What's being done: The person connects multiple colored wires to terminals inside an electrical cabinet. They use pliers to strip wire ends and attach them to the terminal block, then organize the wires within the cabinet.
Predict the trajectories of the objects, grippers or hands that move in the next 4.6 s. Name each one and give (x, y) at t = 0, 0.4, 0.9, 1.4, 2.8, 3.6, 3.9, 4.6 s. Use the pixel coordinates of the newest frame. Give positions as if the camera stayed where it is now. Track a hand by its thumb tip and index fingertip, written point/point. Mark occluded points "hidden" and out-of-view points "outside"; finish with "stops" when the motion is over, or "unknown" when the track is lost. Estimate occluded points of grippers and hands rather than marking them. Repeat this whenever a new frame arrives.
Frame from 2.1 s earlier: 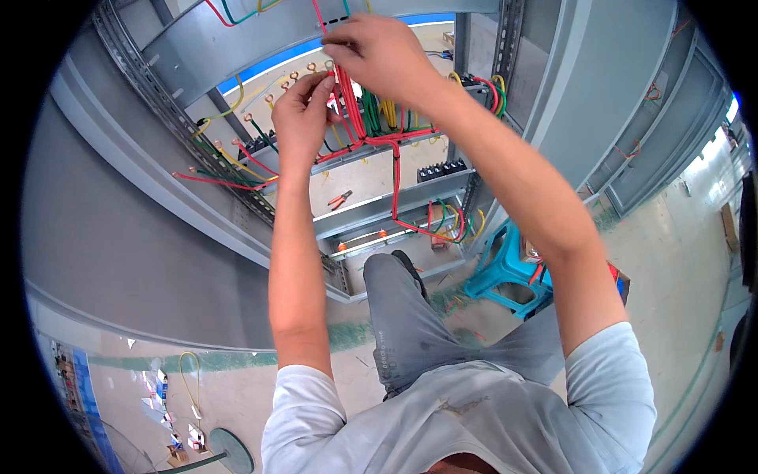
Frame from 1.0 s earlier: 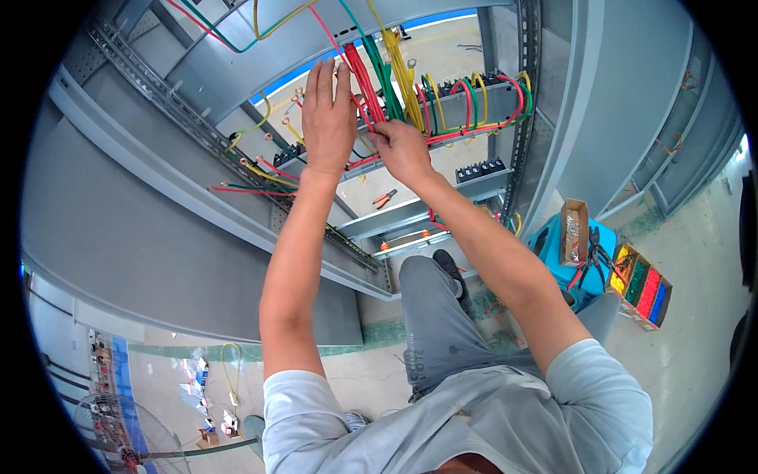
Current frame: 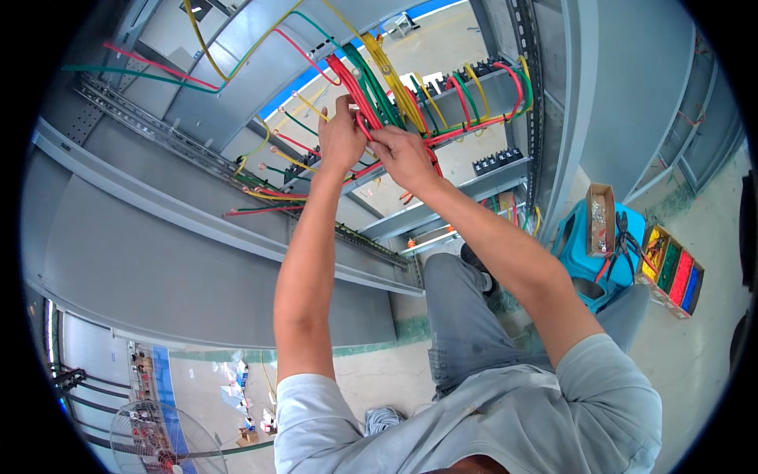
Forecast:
short red wire with ring terminal: (362, 124) (360, 124) (371, 143) stops
short green wire with ring terminal: hidden hidden (377, 102) (365, 107) (376, 113) (388, 128) stops
left hand: (362, 117)/(355, 103) (364, 121)/(365, 106) (341, 116)/(354, 81) (348, 114)/(355, 87) (376, 106)/(373, 105) (362, 98)/(379, 66) (375, 92)/(373, 61) (380, 95)/(379, 81)
right hand: (372, 145)/(369, 136) (371, 143)/(372, 135) (383, 122)/(386, 111) (376, 118)/(381, 121) (383, 129)/(383, 119) (398, 113)/(400, 106) (395, 111)/(401, 111) (402, 114)/(402, 109)

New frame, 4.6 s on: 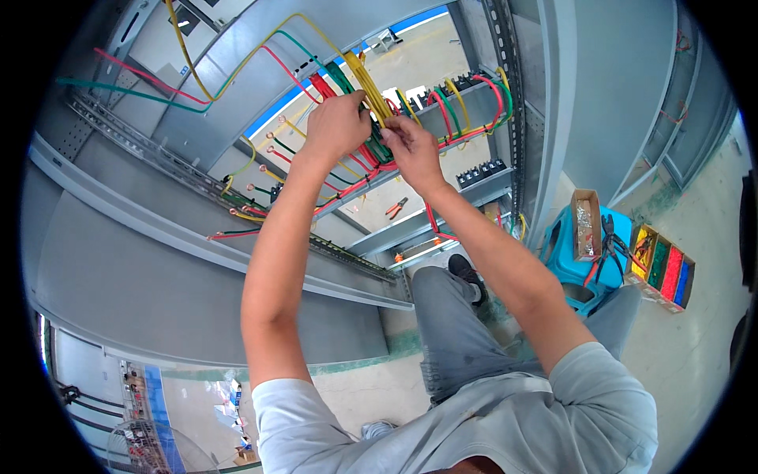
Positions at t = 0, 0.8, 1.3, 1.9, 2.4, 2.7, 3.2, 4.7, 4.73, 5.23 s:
yellow wire with ring terminal: hidden hidden (319, 145) (319, 145) (319, 145) (319, 145) (319, 145) (329, 137) (331, 138) (343, 138)
short yellow wire with ring terminal: (380, 117) (383, 114) (395, 125) (388, 113) (387, 113) (384, 111) (380, 110) hidden hidden hidden
left hand: (364, 112)/(363, 98) (346, 120)/(335, 102) (377, 149)/(363, 132) (395, 124)/(400, 118) (393, 123)/(399, 119) (389, 122)/(394, 119) (387, 117)/(396, 120) (340, 145)/(344, 137) stops
right hand: (385, 131)/(386, 125) (386, 128)/(384, 111) (402, 123)/(372, 91) (395, 121)/(379, 98) (388, 117)/(376, 98) (385, 112)/(376, 99) (382, 109)/(381, 103) (324, 114)/(312, 106) (322, 113)/(316, 106) (342, 128)/(342, 123)

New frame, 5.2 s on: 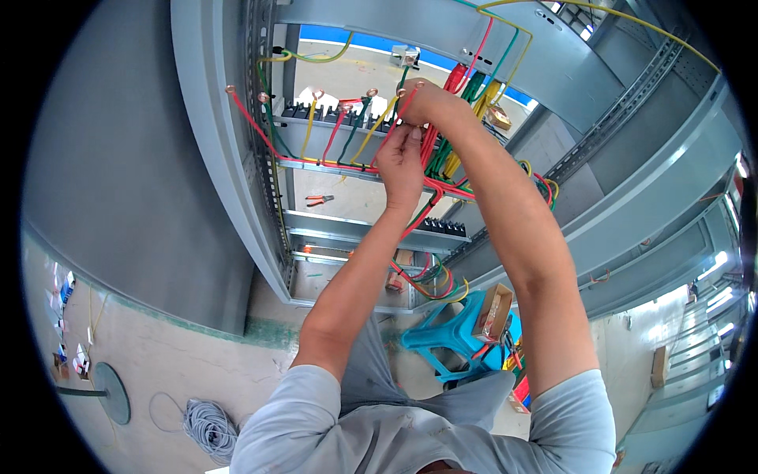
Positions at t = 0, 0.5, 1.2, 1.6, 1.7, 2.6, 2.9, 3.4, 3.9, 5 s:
yellow wire with ring terminal: (417, 126) (409, 129) hidden hidden hidden (387, 135) stops
green wire with ring terminal: (400, 90) (400, 103) (393, 115) (394, 116) (393, 121) (399, 116) (380, 130) stops
red wire with ring terminal: (402, 114) (402, 114) (402, 114) (402, 114) (402, 114) (402, 114) (402, 114) (382, 108) (384, 113) (375, 127)
left hand: (415, 131)/(418, 125) (414, 162)/(400, 138) (395, 135)/(389, 125) (397, 135)/(398, 125) (401, 134)/(402, 124) (405, 136)/(403, 126) (397, 159)/(388, 138) (396, 147)/(374, 124) (386, 126)/(389, 118) (387, 171)/(369, 146)
right hand: (408, 113)/(405, 109) (402, 104)/(401, 95) (390, 84)/(407, 55) (397, 100)/(412, 58) (394, 95)/(406, 61) (398, 99)/(396, 94) (398, 94)/(386, 79) (386, 70)/(381, 79) (376, 83)/(384, 61) (413, 101)/(409, 85)

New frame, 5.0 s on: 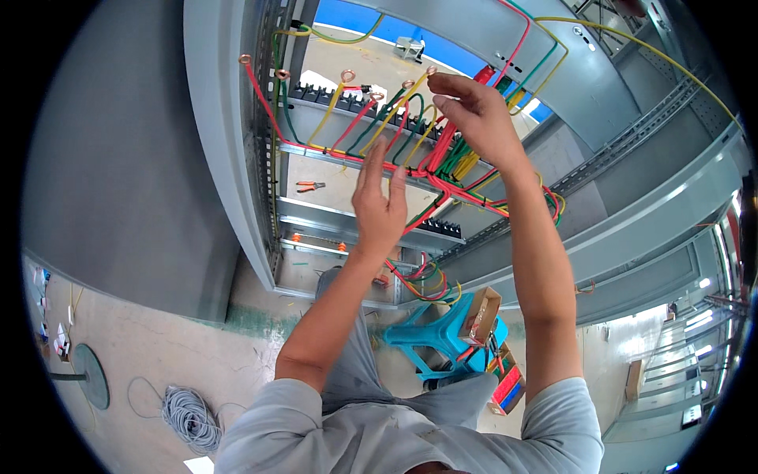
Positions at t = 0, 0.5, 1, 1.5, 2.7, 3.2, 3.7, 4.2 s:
yellow wire with ring terminal: (396, 109) (391, 99) (391, 101) (397, 107) (378, 115) stops
green wire with ring terminal: (375, 120) (375, 120) (375, 120) (375, 120) (376, 87) (372, 107) (360, 131) (360, 131)
red wire with ring terminal: (353, 123) (353, 123) (353, 123) (353, 123) (353, 123) (353, 123) (353, 123) (360, 84)
left hand: (401, 169)/(383, 139) (389, 128)/(381, 111) (390, 110)/(392, 98) (398, 114)/(399, 104) (370, 108)/(372, 103) (379, 111)/(379, 105) (376, 139)/(368, 118) (348, 125)/(352, 114)
right hand: (439, 98)/(434, 81) (415, 61)/(408, 60) (394, 64)/(403, 63) (381, 94)/(383, 90) (380, 53)/(389, 49) (369, 91)/(373, 83) (370, 75)/(376, 70) (378, 52)/(380, 52)

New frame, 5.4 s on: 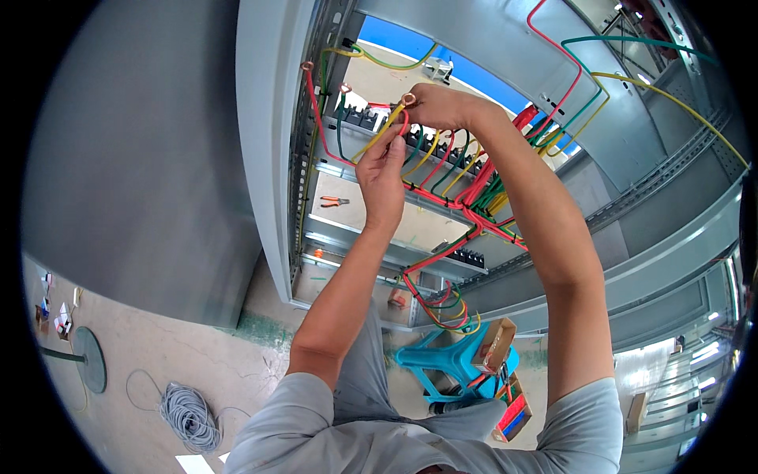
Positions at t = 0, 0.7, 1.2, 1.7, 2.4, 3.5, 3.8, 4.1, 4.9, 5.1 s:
red wire with ring terminal: (404, 124) (384, 160) stops
yellow wire with ring terminal: (381, 130) (381, 130) (396, 106) (379, 106) (376, 117) (360, 149) stops
green wire with ring terminal: (340, 126) (340, 126) (340, 126) (340, 126) (340, 126) (357, 103) (346, 93) (354, 96) (356, 115) (356, 117)
left hand: (398, 139)/(402, 125) (358, 197)/(345, 173) (378, 133)/(383, 126) (366, 137)/(373, 128) (374, 132)/(381, 119) (353, 129)/(357, 120) (344, 128)/(356, 131) (346, 134)/(359, 135) (353, 128)/(362, 112) (354, 140)/(354, 115)
right hand: (396, 117)/(408, 118) (418, 138)/(400, 97) (416, 74)/(434, 67) (401, 98)/(398, 60) (377, 111)/(369, 95) (373, 78)/(381, 51) (369, 89)/(365, 44) (359, 97)/(371, 56) (356, 120)/(367, 133) (365, 120)/(370, 120)

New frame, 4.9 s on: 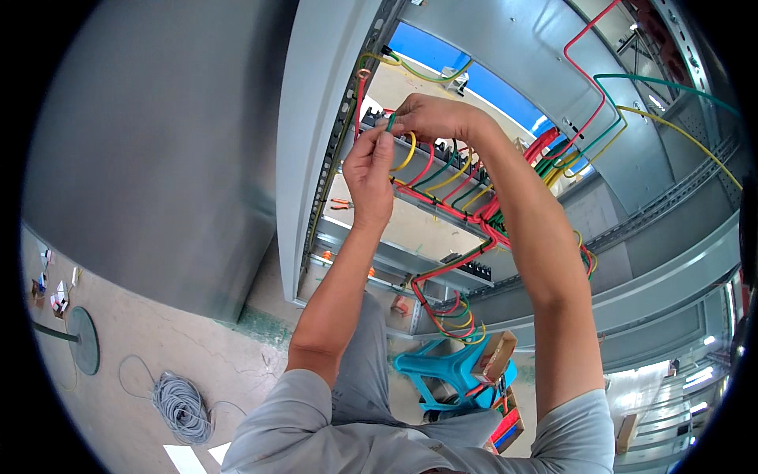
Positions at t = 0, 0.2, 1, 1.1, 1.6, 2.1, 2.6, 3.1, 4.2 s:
green wire with ring terminal: (391, 123) (391, 126) (386, 144) (386, 144) (386, 144) (386, 144) hidden hidden hidden
red wire with ring terminal: (359, 104) (359, 104) (378, 105) (380, 102) (377, 107) (377, 122) (386, 116) hidden hidden
left hand: (386, 136)/(395, 121) (386, 148)/(386, 123) (360, 129)/(372, 129) (361, 130)/(374, 130) (361, 137)/(373, 141) (362, 148)/(373, 147) (369, 120)/(376, 120) (365, 178)/(342, 149) (481, 363)/(470, 346)
right hand: (386, 128)/(394, 141) (396, 128)/(398, 129) (404, 89)/(395, 57) (402, 88)/(390, 57) (392, 92)/(390, 61) (386, 108)/(384, 89) (376, 111)/(372, 114) (478, 280)/(453, 231) (493, 391)/(511, 387)

